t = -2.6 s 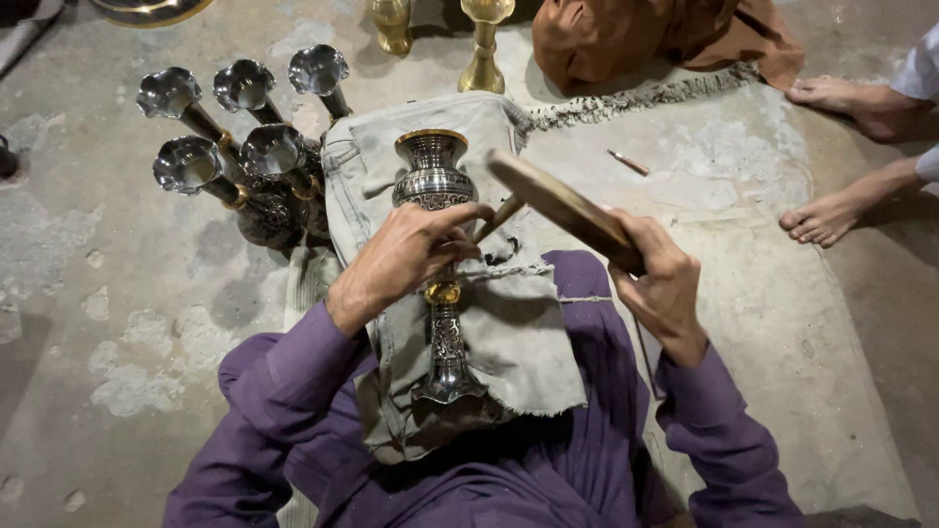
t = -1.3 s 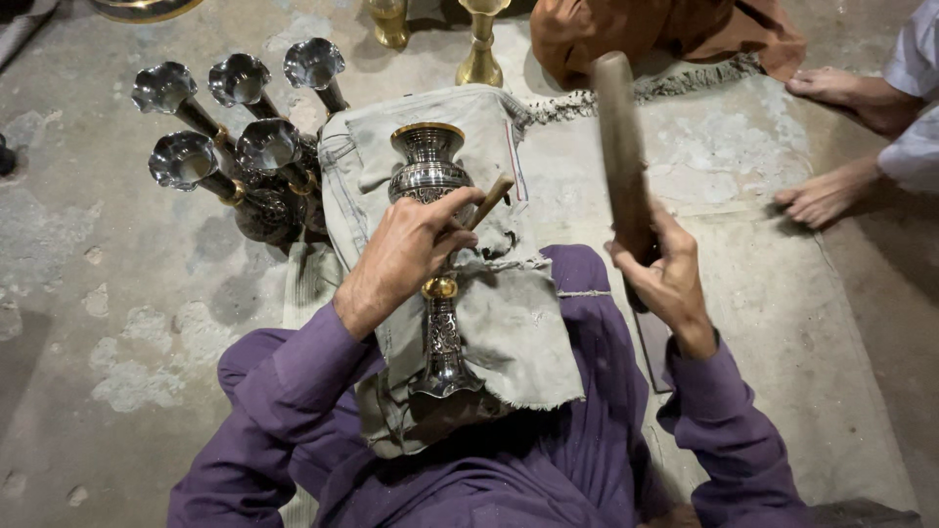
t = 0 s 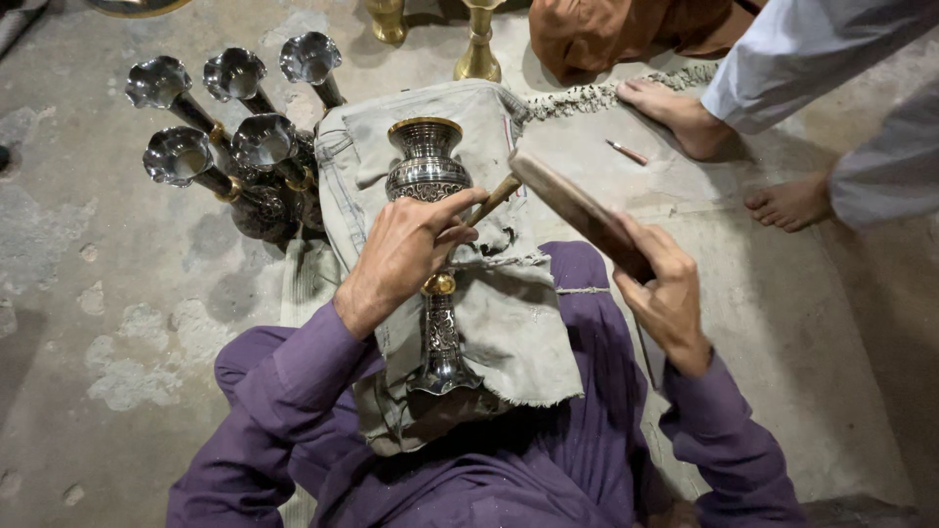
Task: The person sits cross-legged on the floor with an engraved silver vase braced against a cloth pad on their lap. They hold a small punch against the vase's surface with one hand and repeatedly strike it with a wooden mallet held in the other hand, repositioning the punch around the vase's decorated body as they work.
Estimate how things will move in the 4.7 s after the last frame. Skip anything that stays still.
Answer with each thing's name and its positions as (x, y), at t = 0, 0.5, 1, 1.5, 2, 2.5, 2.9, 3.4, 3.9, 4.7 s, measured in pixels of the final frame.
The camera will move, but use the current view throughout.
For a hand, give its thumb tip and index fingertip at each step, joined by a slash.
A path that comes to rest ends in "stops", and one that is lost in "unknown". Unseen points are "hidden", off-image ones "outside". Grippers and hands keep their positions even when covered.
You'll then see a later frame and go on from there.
flat wooden mallet stick: (584, 214) (584, 213) (588, 211) (484, 376) (463, 412) (419, 442) (638, 187) (585, 205) (565, 229) (578, 190)
small engraving punch: (491, 201) (492, 204) (493, 208) (396, 176) (379, 195) (454, 207) (469, 216) (472, 222) (483, 238) (447, 207)
engraved silver vase with gold band: (434, 252) (434, 252) (434, 252) (434, 252) (444, 257) (400, 276) stops
left hand: (471, 232)/(482, 192) (476, 231)/(483, 192) (478, 234)/(487, 197) (406, 209)/(398, 167) (392, 230)/(381, 186) (444, 243)/(449, 196) (450, 248)/(463, 203) (454, 258)/(471, 213) (460, 261)/(482, 225) (438, 240)/(436, 196)
right hand: (614, 265)/(623, 209) (616, 263)/(628, 210) (621, 269)/(626, 210) (548, 377)/(529, 339) (447, 423)/(438, 411) (493, 413)/(439, 389) (534, 271)/(548, 255) (607, 242)/(612, 187) (612, 282)/(603, 227) (615, 224)/(592, 158)

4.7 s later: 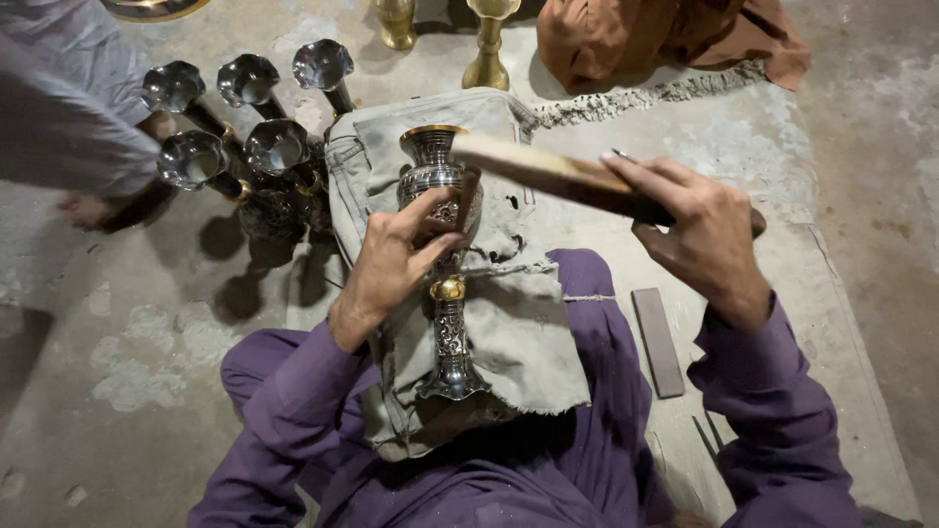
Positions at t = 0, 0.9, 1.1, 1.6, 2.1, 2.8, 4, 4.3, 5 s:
flat wooden mallet stick: (599, 185) (615, 134) (611, 160) (610, 157) (610, 149) (686, 257) (554, 257) (543, 232) (566, 236)
small engraving punch: (467, 202) (464, 204) (463, 207) (462, 210) (462, 213) (473, 225) (477, 237) (457, 219) (450, 221)
left hand: (457, 236)/(456, 190) (455, 237)/(457, 190) (454, 238)/(457, 193) (449, 243)/(456, 197) (439, 248)/(453, 199) (458, 255)/(472, 209) (456, 264)/(475, 229) (447, 256)/(454, 215) (437, 260)/(439, 215)
right hand: (636, 219)/(614, 153) (629, 232)/(629, 160) (629, 232)/(627, 165) (628, 235)/(622, 164) (629, 247)/(621, 173) (545, 312)/(563, 290) (583, 318)/(589, 294) (567, 298)/(579, 241) (595, 285)/(602, 220)

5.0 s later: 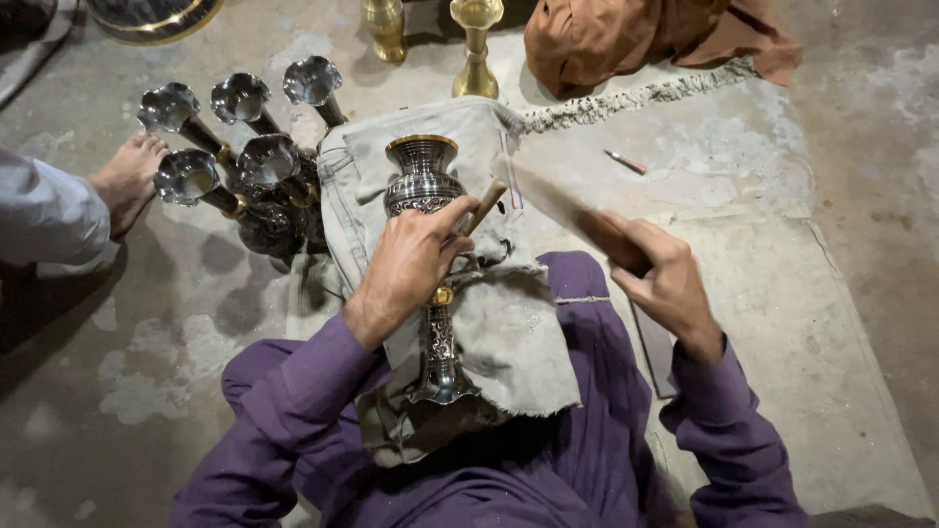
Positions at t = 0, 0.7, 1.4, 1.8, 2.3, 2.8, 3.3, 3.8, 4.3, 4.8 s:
flat wooden mallet stick: (581, 220) (618, 224) (617, 226) (628, 224) (640, 212) (641, 220) (649, 204) (621, 149) (586, 180) (628, 138)
small engraving punch: (483, 208) (482, 212) (485, 214) (488, 216) (495, 216) (423, 209) (446, 105) (515, 123) (532, 131) (529, 129)
left hand: (472, 242)/(473, 203) (466, 243)/(472, 210) (457, 244)/(474, 210) (465, 246)/(482, 207) (478, 245)/(489, 208) (441, 211)/(441, 188) (459, 147)/(450, 103) (499, 152)/(515, 110) (518, 158)/(536, 120) (517, 155)/(534, 112)
right hand: (607, 261)/(611, 204) (614, 276)/(624, 220) (614, 284)/(626, 223) (617, 279)/(628, 223) (623, 278)/(635, 221) (636, 280)/(652, 227) (564, 287)/(570, 250) (630, 214)/(646, 159) (609, 225)/(606, 169) (647, 198)/(662, 138)

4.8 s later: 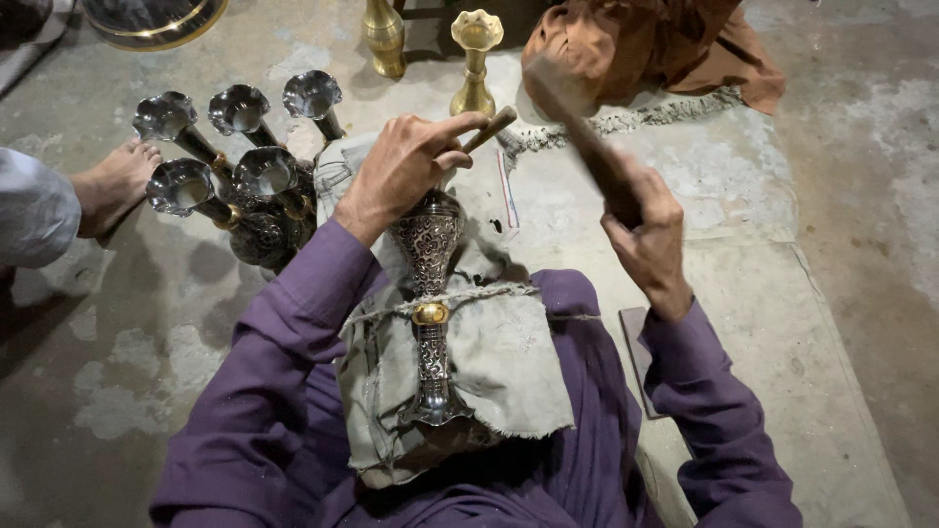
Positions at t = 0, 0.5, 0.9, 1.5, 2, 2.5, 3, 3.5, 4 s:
flat wooden mallet stick: (590, 147) (581, 152) (595, 158) (605, 147) (618, 132) (599, 156) (573, 197) (620, 97) (616, 128)
right hand: (610, 210)/(623, 148) (610, 216)/(617, 150) (606, 214)/(621, 148) (611, 210)/(624, 148) (604, 211)/(621, 150) (606, 216)/(622, 152) (596, 235)/(581, 171) (636, 178)/(638, 114) (630, 188)/(643, 114)

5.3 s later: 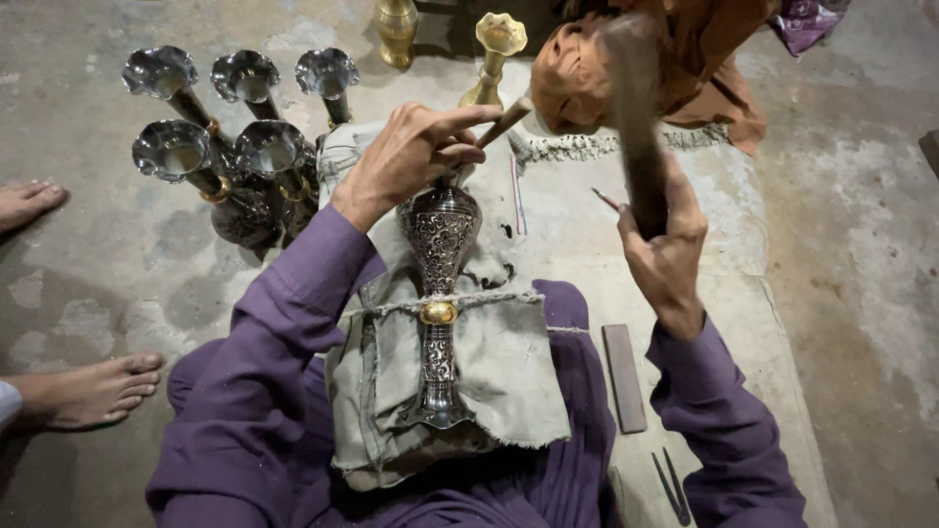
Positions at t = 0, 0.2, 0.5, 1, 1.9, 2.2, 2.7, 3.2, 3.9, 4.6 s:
flat wooden mallet stick: (638, 129) (596, 153) (601, 175) (621, 118) (614, 130) (615, 84) (631, 58) (589, 101) (597, 42) (605, 72)
small engraving punch: (500, 125) (492, 120) (480, 114) (475, 107) (470, 102) (469, 100) (465, 94) (434, 82) (435, 73) (433, 68)
left hand: (481, 156)/(502, 111) (473, 148)/(500, 103) (463, 144)/(481, 97) (456, 139)/(474, 92) (449, 137)/(466, 83) (448, 132)/(466, 81) (443, 131)/(465, 75) (428, 123)/(432, 64) (426, 119)/(430, 53) (419, 116)/(425, 50)
right hand: (632, 209)/(645, 145) (626, 218)/(626, 146) (615, 207)/(598, 141) (643, 172)/(637, 89) (638, 177)/(628, 92) (640, 172)/(641, 80) (632, 173)/(634, 77) (615, 153)/(589, 72) (637, 114)/(604, 11) (642, 121)/(602, 15)

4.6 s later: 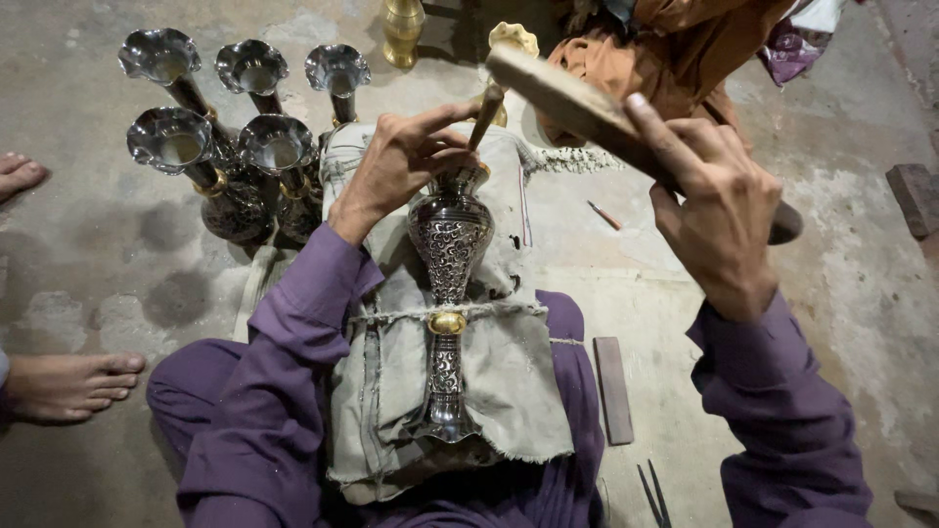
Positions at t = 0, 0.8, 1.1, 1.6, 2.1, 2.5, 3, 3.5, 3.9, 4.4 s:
flat wooden mallet stick: (634, 139) (630, 94) (619, 182) (622, 65) (612, 65) (611, 78) (610, 76) (608, 68) (619, 102) (635, 143)
small engraving punch: (484, 119) (481, 119) (456, 115) (456, 114) (457, 112) (457, 111) (456, 111) (454, 111) (450, 113) (471, 114)
left hand: (467, 156)/(481, 104) (463, 154)/(479, 104) (455, 151)/(458, 99) (454, 150)/(455, 98) (452, 151)/(455, 100) (452, 151)/(455, 96) (450, 151)/(454, 93) (449, 150)/(453, 92) (448, 146)/(453, 90) (458, 144)/(469, 93)
right hand: (659, 178)/(638, 100) (649, 182)/(653, 102) (643, 195)/(596, 139) (652, 132)/(637, 54) (648, 137)/(636, 53) (653, 130)/(637, 57) (648, 143)/(645, 68) (650, 155)/(636, 76) (658, 143)/(637, 74) (657, 173)/(624, 100)

